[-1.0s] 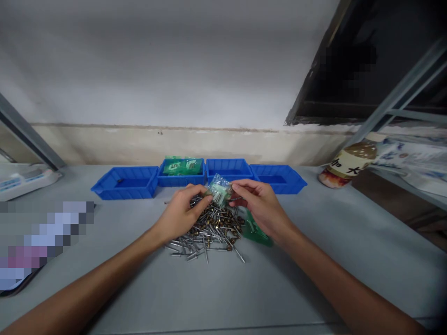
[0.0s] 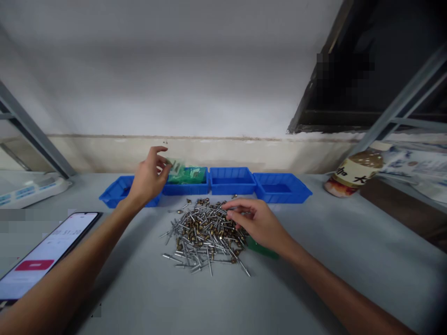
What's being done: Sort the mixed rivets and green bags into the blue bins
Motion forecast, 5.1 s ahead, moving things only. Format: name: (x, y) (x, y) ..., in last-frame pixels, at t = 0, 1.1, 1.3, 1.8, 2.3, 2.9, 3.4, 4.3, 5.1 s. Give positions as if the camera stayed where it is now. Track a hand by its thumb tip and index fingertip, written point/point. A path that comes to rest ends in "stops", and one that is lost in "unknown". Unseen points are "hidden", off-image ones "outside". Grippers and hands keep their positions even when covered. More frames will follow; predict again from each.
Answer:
small green plastic bag: hidden (260, 210) (244, 202) (225, 217) (185, 167) (196, 175) (188, 175) (188, 175) hidden
small green plastic bag: (261, 247) (261, 247) (261, 247) (261, 247) (261, 247) (261, 247) (266, 247) (215, 210) (187, 174)
left hand: (171, 166)/(170, 153) (209, 210)/(218, 205) (220, 220)/(228, 213) (218, 210)/(222, 195) (179, 165)/(181, 158) (189, 172)/(195, 171) (195, 197)/(199, 192) (205, 209)/(209, 210) (179, 166)/(177, 164)
right hand: (229, 212)/(221, 209) (264, 213)/(250, 200) (252, 199)/(248, 198) (238, 213)/(234, 217) (243, 206)/(232, 195) (252, 202)/(241, 200) (261, 245)/(251, 225) (229, 210)/(225, 206) (246, 202)/(240, 200)

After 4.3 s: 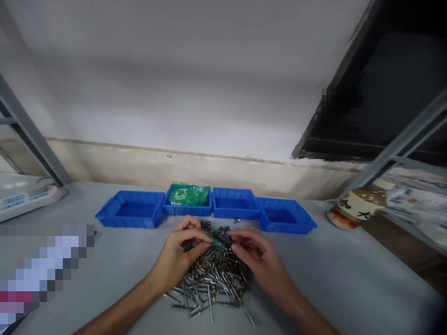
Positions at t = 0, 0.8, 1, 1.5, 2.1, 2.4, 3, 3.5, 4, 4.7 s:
small green plastic bag: (219, 243) (190, 194) stops
left hand: (209, 240)/(212, 242) (182, 185)/(180, 182) (172, 181)/(171, 178) (143, 202)/(143, 205) (178, 231)/(184, 224) (163, 216)/(160, 206) (160, 215)/(158, 213) (178, 231)/(177, 227) (191, 253)/(196, 245) (206, 258)/(213, 252)
right hand: (233, 244)/(229, 237) (251, 233)/(244, 231) (252, 235)/(246, 232) (246, 236)/(240, 232) (238, 238)/(232, 231) (255, 218)/(255, 201) (255, 221)/(254, 208) (242, 232)/(234, 224) (246, 239)/(235, 235) (216, 258)/(212, 234)

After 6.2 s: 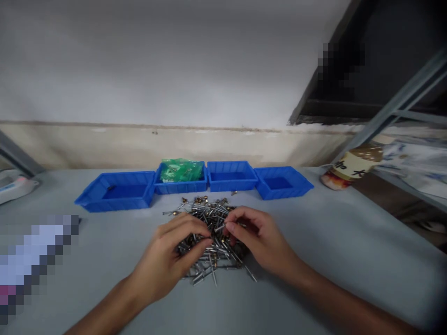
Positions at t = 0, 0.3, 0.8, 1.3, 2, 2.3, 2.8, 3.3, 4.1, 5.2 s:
short silver rivet: (221, 228) (233, 218) (242, 212) (258, 198) (276, 181) (276, 181) (276, 181) (276, 181) hidden hidden
short silver rivet: hidden hidden hidden hidden hidden (194, 221) (213, 234) (227, 215) hidden hidden
left hand: (208, 240)/(211, 240) (196, 232)/(200, 235) (176, 213)/(185, 209) (164, 214)/(176, 207) (173, 211)/(179, 209) (194, 219)/(196, 219) (211, 238)/(209, 239) (198, 231)/(202, 232) (185, 223)/(190, 223) (207, 241)/(211, 237)
right hand: (226, 223)/(226, 229) (237, 208)/(235, 216) (242, 202)/(242, 205) (283, 172)/(280, 167) (245, 209)/(238, 210) (236, 219)/(226, 220) (221, 236)/(214, 233) (237, 216)/(231, 215) (244, 210)/(240, 209) (227, 234)/(222, 239)

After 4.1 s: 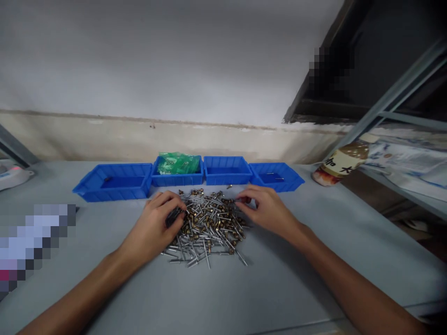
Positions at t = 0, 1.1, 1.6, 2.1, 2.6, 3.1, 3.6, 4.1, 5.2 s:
short silver rivet: hidden (212, 225) (210, 223) (211, 226) (267, 167) (277, 178) stops
left hand: (182, 211)/(187, 212) (203, 228)/(207, 225) (201, 226)/(206, 230) (203, 228)/(205, 233) (193, 220)/(196, 223) (187, 212)/(190, 213) (178, 205)/(181, 207) (184, 209)/(188, 212) (202, 226)/(210, 222)
right hand: (239, 201)/(235, 201) (222, 221)/(217, 226) (215, 225)/(210, 223) (214, 230)/(208, 220) (270, 170)/(270, 164) (230, 206)/(221, 197) (234, 206)/(226, 204) (232, 209)/(224, 210) (210, 226)/(208, 227)

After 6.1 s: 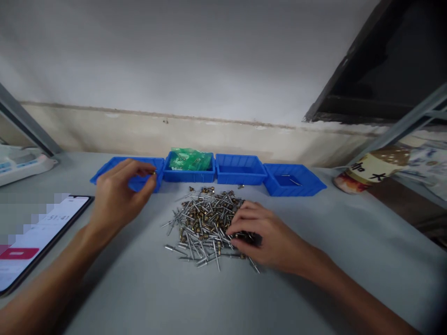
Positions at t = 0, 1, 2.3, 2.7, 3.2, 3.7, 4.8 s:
long silver rivet: hidden (224, 217) (243, 181) (230, 168) stops
left hand: (156, 176)/(159, 172) (212, 225)/(217, 228) (202, 217)/(207, 221) (199, 218)/(206, 222) (201, 208)/(205, 212) (198, 206)/(204, 208) (219, 225)/(223, 222)
right hand: (233, 238)/(229, 240) (234, 214)/(232, 218) (252, 181)/(251, 181) (256, 174)/(253, 173) (248, 207)/(239, 209) (251, 199)/(244, 199) (228, 219)/(222, 218)

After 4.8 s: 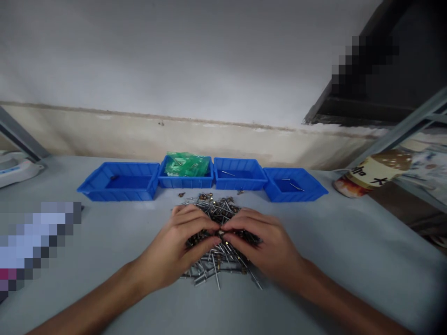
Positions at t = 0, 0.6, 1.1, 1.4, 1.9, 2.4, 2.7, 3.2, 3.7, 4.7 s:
small brass fastener: (221, 233) (221, 233) (219, 234) (163, 176) (122, 179) stops
left hand: (218, 239)/(222, 235) (217, 237)/(224, 235) (216, 238)/(224, 232) (165, 182)/(165, 177) (184, 203)/(187, 198) (195, 221)/(201, 219) (195, 223)/(202, 220) (196, 221)/(203, 216) (207, 233)/(208, 238) (206, 232)/(210, 235)
right hand: (227, 232)/(221, 231) (225, 235)/(223, 236) (223, 233)/(217, 237) (233, 220)/(224, 216) (235, 211)/(230, 212) (235, 211)/(230, 212) (235, 211)/(231, 214) (237, 211)/(234, 215) (228, 226)/(226, 232) (223, 230)/(219, 235)

